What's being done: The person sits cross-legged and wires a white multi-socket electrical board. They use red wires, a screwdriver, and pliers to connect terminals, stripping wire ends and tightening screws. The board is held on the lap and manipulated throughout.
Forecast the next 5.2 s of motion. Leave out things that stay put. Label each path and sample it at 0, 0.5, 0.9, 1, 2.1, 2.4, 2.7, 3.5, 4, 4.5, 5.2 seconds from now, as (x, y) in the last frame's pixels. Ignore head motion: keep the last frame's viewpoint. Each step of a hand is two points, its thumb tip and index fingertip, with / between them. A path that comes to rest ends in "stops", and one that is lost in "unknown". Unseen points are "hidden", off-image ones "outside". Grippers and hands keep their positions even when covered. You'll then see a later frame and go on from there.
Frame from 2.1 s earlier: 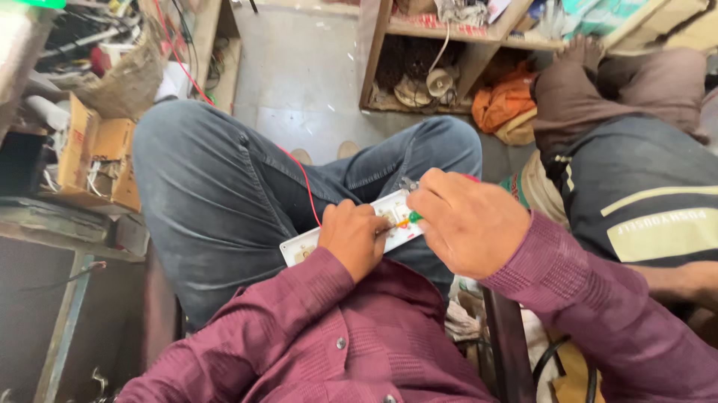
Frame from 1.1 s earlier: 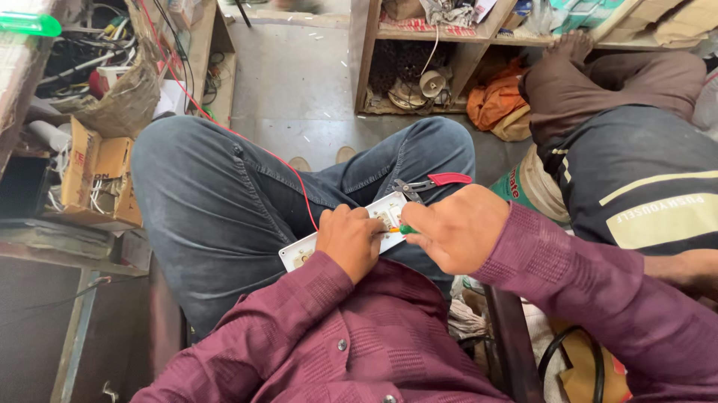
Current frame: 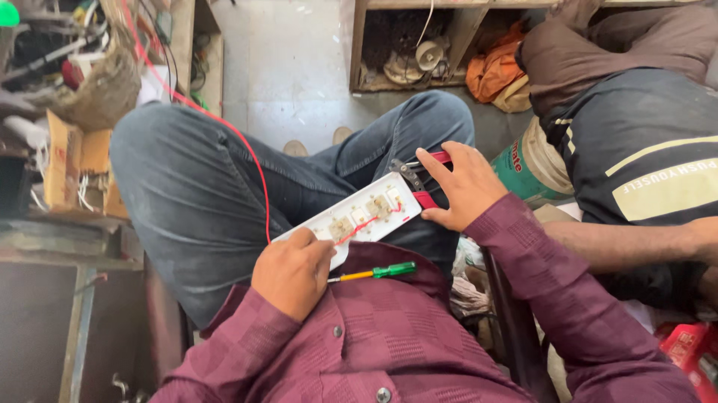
red-handled wire stripper pliers: (422, 177) (386, 262) (364, 270) (363, 270) (364, 269) (365, 267) (362, 269) (369, 255) (392, 239) (414, 230) (417, 224)
left hand: (334, 255)/(329, 254) (337, 256)/(328, 257) (338, 253)/(327, 254) (339, 252)/(328, 255) (331, 248)/(325, 247) (333, 249)/(325, 248) (326, 245)/(321, 241) (344, 253)/(329, 248) (340, 251)/(324, 238) (378, 221)/(375, 209) (386, 216)/(381, 209)
right hand: (425, 215)/(420, 149) (416, 278)/(390, 263) (393, 278)/(377, 277) (389, 278)/(377, 277) (383, 280)/(369, 277) (380, 277)/(367, 276) (381, 289)/(365, 281) (376, 272)/(367, 231) (395, 280)/(374, 232) (416, 256)/(406, 204) (419, 245)/(415, 208)

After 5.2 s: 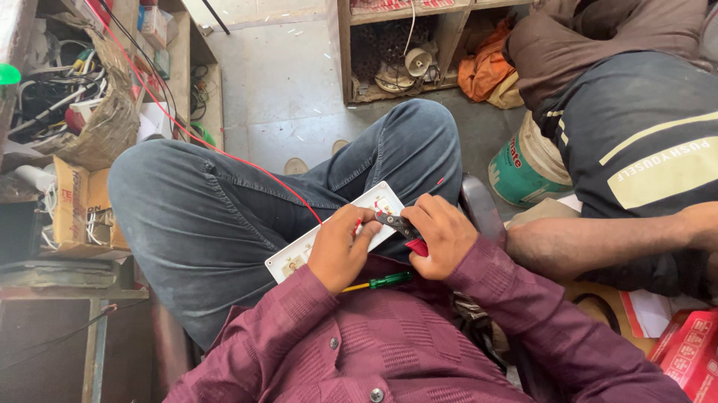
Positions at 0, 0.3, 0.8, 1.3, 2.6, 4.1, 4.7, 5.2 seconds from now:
red-handled wire stripper pliers: (406, 232) (402, 237) (400, 230) (416, 173) (425, 173) stops
long red wire: (230, 156) (229, 156) (226, 155) (208, 148) (274, 135) (260, 152) (271, 143) (261, 159)
left hand: (379, 226)/(374, 219) (390, 232)/(360, 233) (380, 223)/(356, 231) (324, 198)/(332, 207) (327, 242)/(336, 232) (327, 235)/(331, 229) (333, 238)/(323, 241) (332, 220)/(337, 250)
right hand: (414, 252)/(406, 215) (406, 258)/(394, 223) (408, 259)/(395, 225) (401, 186)/(415, 142) (351, 234)/(348, 225) (357, 237)/(354, 231) (356, 237)/(355, 229) (354, 243)/(353, 236)

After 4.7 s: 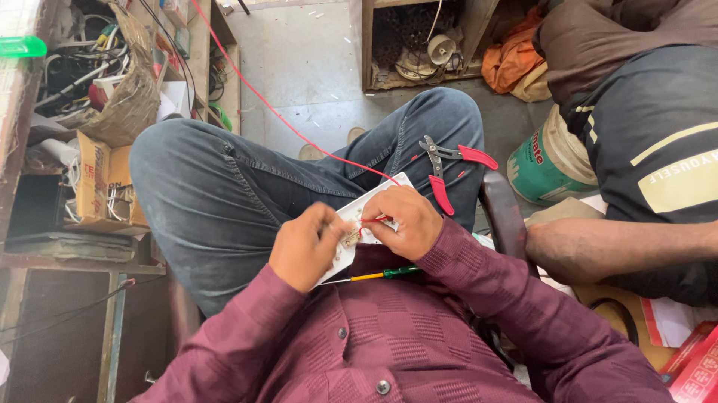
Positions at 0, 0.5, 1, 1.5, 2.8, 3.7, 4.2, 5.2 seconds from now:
green-handled screwdriver with yellow shaft: (379, 274) (379, 274) (379, 274) (379, 274) (379, 274) (379, 274) (382, 274) (372, 234)
long red wire: (289, 127) (279, 143) (294, 141) (306, 138) (296, 143) (292, 149) (293, 159) (293, 153)
left hand: (347, 226)/(338, 229) (347, 208)/(351, 239) (354, 237)/(347, 235) (343, 251)/(352, 241) (351, 251)/(345, 235) (350, 243)/(343, 240) (349, 249)/(347, 230) (363, 242)/(360, 235)
right hand: (370, 226)/(370, 218) (368, 232)/(367, 225) (371, 239)/(369, 230) (368, 247)/(369, 240) (368, 245)/(363, 237) (364, 245)/(363, 237) (410, 283)/(400, 266) (411, 227)/(409, 216)

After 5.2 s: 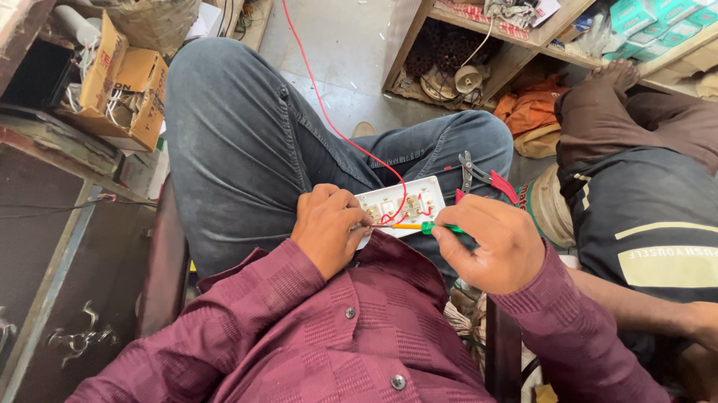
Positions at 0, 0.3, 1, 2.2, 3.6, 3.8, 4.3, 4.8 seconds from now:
green-handled screwdriver with yellow shaft: (422, 227) (414, 225) (398, 225) (380, 232) (379, 269) stops
red-handled wire stripper pliers: (478, 179) (478, 179) (478, 179) (478, 179) (461, 192) (459, 192) (359, 275) (348, 275)
long red wire: (329, 123) (326, 128) (327, 128) (323, 125) (321, 76) (308, 101) (304, 119) (305, 114)
left hand: (368, 233)/(368, 225) (368, 232)/(369, 225) (367, 229)/(373, 224) (363, 228)/(369, 223) (350, 203)/(347, 204) (294, 258)/(303, 249) (296, 249)/(291, 249) (300, 245)/(290, 247)
right hand: (438, 233)/(442, 221) (430, 230)/(432, 219) (403, 238)/(417, 224) (399, 260)/(401, 248) (440, 228)/(471, 158) (442, 229)/(480, 168) (376, 291)/(344, 279) (350, 279)/(329, 278)

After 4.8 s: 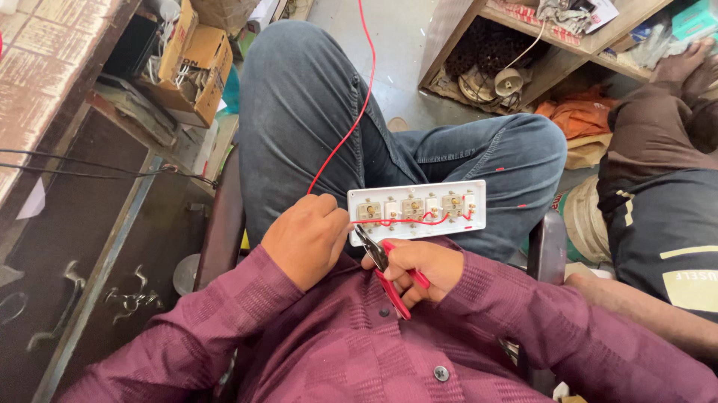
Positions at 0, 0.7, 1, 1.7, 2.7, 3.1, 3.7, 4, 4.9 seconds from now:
red-handled wire stripper pliers: (386, 266) (430, 260) (441, 255) (423, 252) (466, 235) (462, 235) (488, 212) (518, 180) (522, 178)
long red wire: (366, 103) (361, 99) (369, 81) (406, 72) (359, 74) (381, 74) (402, 77) (368, 48) (475, 58)
left hand: (347, 232)/(337, 233) (353, 225)/(356, 218) (396, 230)/(403, 224) (415, 243)/(386, 228) (418, 217)/(419, 215) (425, 219)/(423, 213) (438, 229)/(409, 212) (415, 192)/(426, 191) (423, 219)/(425, 211)
right hand: (389, 271)/(366, 267) (429, 299)/(402, 232) (433, 281)/(430, 216) (419, 281)/(408, 238) (453, 263)/(459, 208) (452, 255)/(457, 214) (472, 228)/(493, 190) (486, 180)/(507, 153) (440, 212)/(439, 202)

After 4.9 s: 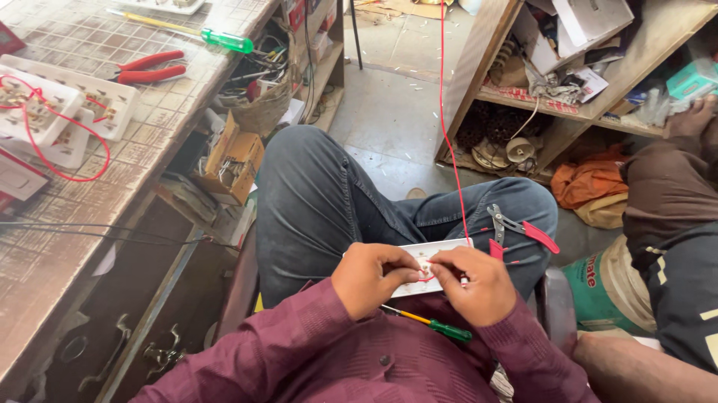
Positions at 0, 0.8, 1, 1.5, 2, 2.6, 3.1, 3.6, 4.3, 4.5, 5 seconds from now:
long red wire: (447, 137) (366, 155) (409, 150) (365, 157) (404, 155) (377, 150) (378, 169) (377, 170) (378, 170) (377, 165) (363, 156)
left hand: (417, 276)/(419, 268) (395, 292)/(392, 286) (401, 285)/(399, 290) (385, 291)/(401, 280) (393, 290)/(397, 273) (400, 280)/(405, 275) (383, 279)/(380, 288) (355, 294)/(365, 280) (361, 296)/(357, 287) stops
right hand: (436, 269)/(434, 260) (411, 294)/(411, 284) (409, 293)/(405, 281) (413, 287)/(412, 280) (418, 285)/(415, 276) (420, 280)/(420, 271) (393, 286)/(397, 274) (380, 296)/(382, 291) (377, 299)/(374, 289) (374, 299)/(374, 292) (370, 297)/(373, 292)

